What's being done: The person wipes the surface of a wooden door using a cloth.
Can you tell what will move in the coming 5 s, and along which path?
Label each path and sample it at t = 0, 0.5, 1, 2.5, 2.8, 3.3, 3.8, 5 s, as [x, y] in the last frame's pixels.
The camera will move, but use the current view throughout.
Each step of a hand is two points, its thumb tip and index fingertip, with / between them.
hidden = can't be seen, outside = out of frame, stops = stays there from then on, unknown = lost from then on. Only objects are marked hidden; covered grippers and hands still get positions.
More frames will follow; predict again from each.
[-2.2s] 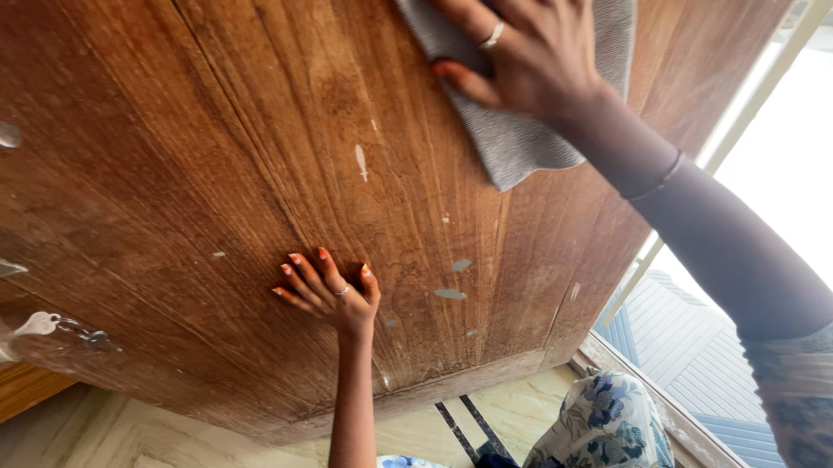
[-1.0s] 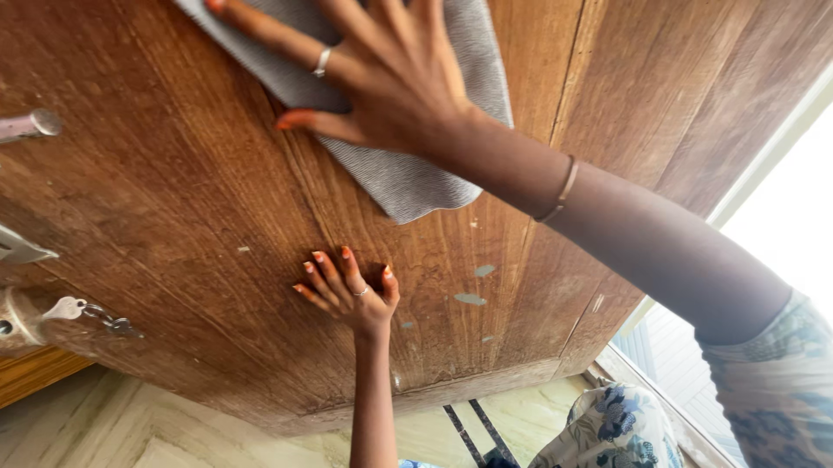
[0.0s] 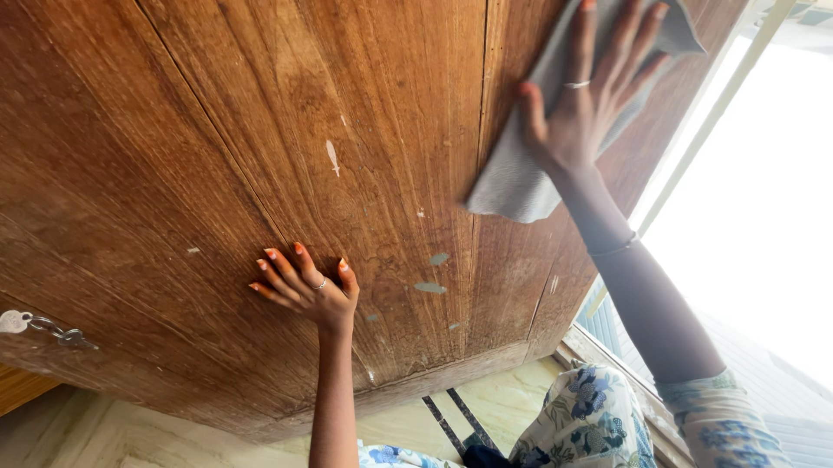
gray cleaning cloth: [566, 104] [413, 82] [647, 64] outside [377, 64] [427, 262] [430, 303] [250, 317]
left hand: [340, 261]/[296, 245] [338, 258]/[296, 242] [347, 259]/[304, 241] outside [397, 84]/[353, 28] [439, 277]/[419, 257] [438, 322]/[423, 306] [219, 323]/[159, 336]
right hand: [524, 78]/[586, 4] [371, 57]/outside outside outside [411, 64]/outside [437, 270]/[438, 243] [448, 308]/[439, 293] [322, 324]/[301, 301]

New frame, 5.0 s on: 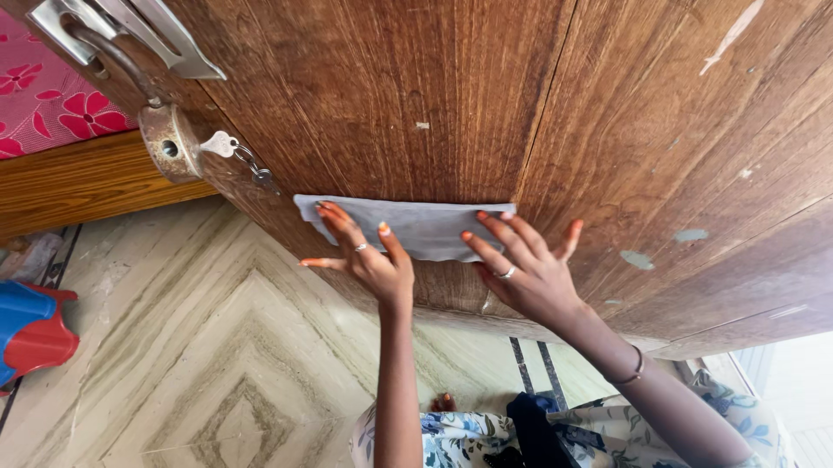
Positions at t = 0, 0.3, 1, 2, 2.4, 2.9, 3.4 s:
gray cleaning cloth: [410, 227] [370, 222] [659, 253] [769, 262] [660, 213] [646, 187] [626, 200]
left hand: [379, 222]/[322, 212] [351, 208]/[293, 202] [644, 278]/[588, 232] [700, 304]/[670, 247] [608, 241]/[551, 196] [626, 209]/[587, 163] [618, 225]/[612, 184]
right hand: [474, 265]/[469, 232] [443, 275]/[425, 233] [720, 270]/[789, 262] [797, 259]/outside [709, 238]/[766, 203] [658, 229]/[715, 183] [620, 239]/[683, 192]

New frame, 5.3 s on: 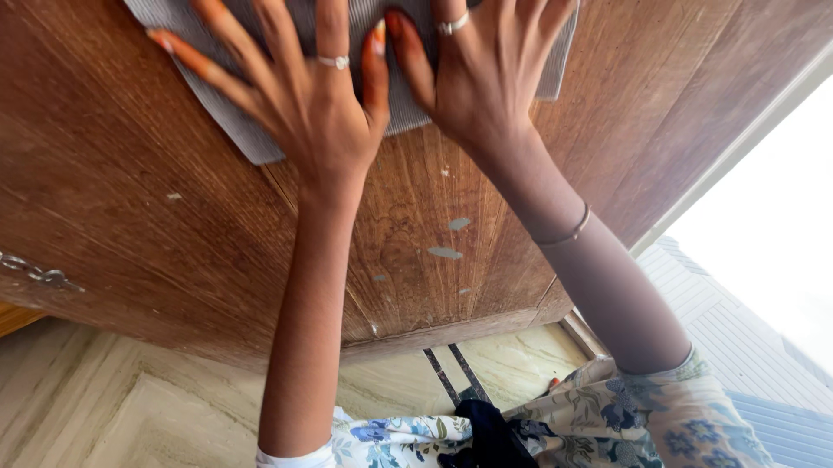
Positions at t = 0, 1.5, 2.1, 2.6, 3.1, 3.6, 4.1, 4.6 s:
gray cleaning cloth: [364, 58] [469, 206] [593, 189] [571, 207] [361, 226] [194, 276] [259, 261] [493, 204]
left hand: [369, 38]/outside [428, 233]/[434, 211] [535, 240]/[545, 203] [520, 244]/[512, 206] [309, 247]/[263, 235] [144, 286]/[86, 280] [207, 265]/[153, 257] [452, 243]/[413, 212]

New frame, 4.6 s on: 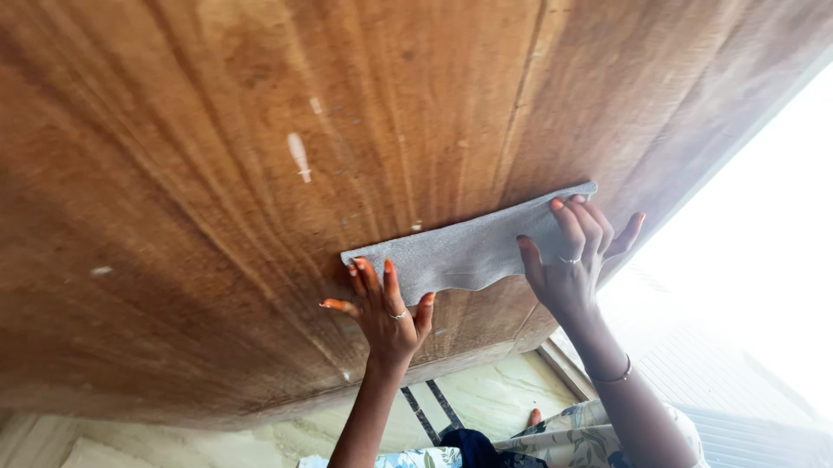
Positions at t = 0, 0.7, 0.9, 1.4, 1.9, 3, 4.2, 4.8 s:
gray cleaning cloth: [471, 250] [601, 224] [603, 224] [503, 246] [514, 241] outside [641, 58] [482, 94]
left hand: [429, 292]/[385, 262] [529, 297]/[512, 253] [514, 298]/[490, 254] [252, 314]/[166, 314] [228, 324]/[144, 321] [230, 324]/[163, 319] [217, 334]/[144, 326] [216, 329]/[142, 328]
right hand: [517, 233]/[558, 205] [636, 191]/[699, 167] [636, 189]/[700, 163] [456, 238]/[511, 188] [480, 227]/[506, 188] outside outside [364, 112]/outside

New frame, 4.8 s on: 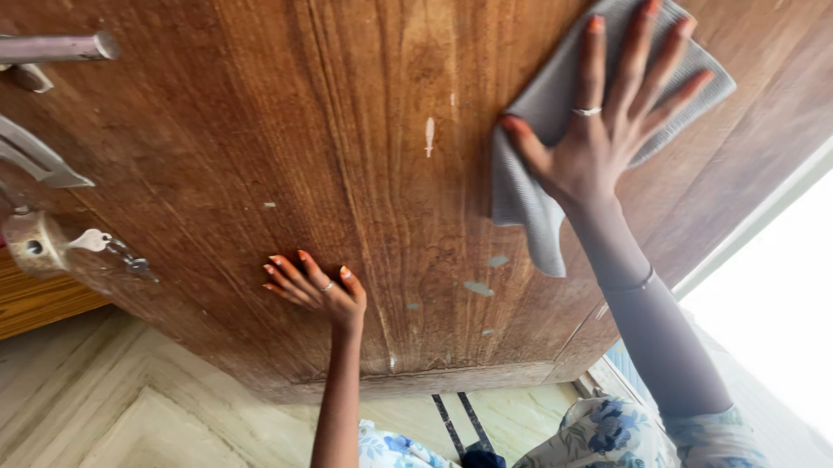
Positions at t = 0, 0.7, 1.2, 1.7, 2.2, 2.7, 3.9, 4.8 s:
gray cleaning cloth: [586, 117] [184, 179] [369, 178] [731, 155] [584, 255] [516, 260] hidden [163, 122]
left hand: [341, 267]/[300, 251] [368, 279]/[314, 257] [355, 281]/[306, 258] [342, 275]/[301, 257] stops
right hand: [502, 120]/[602, 23] [128, 213]/[56, 139] [324, 226]/[280, 159] [729, 116]/outside [534, 231]/[611, 200] [484, 271]/[469, 240] unknown

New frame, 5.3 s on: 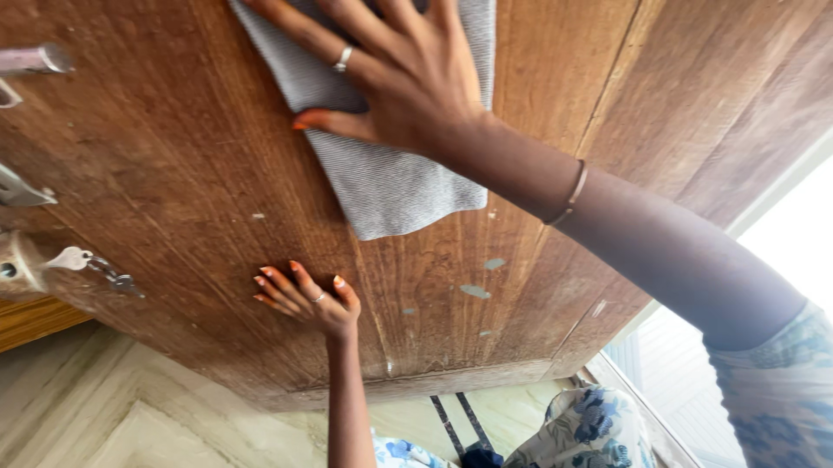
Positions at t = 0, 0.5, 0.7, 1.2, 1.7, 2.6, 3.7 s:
gray cleaning cloth: [391, 104] [698, 111] [794, 114] [592, 118] [224, 107] [285, 121] [615, 262]

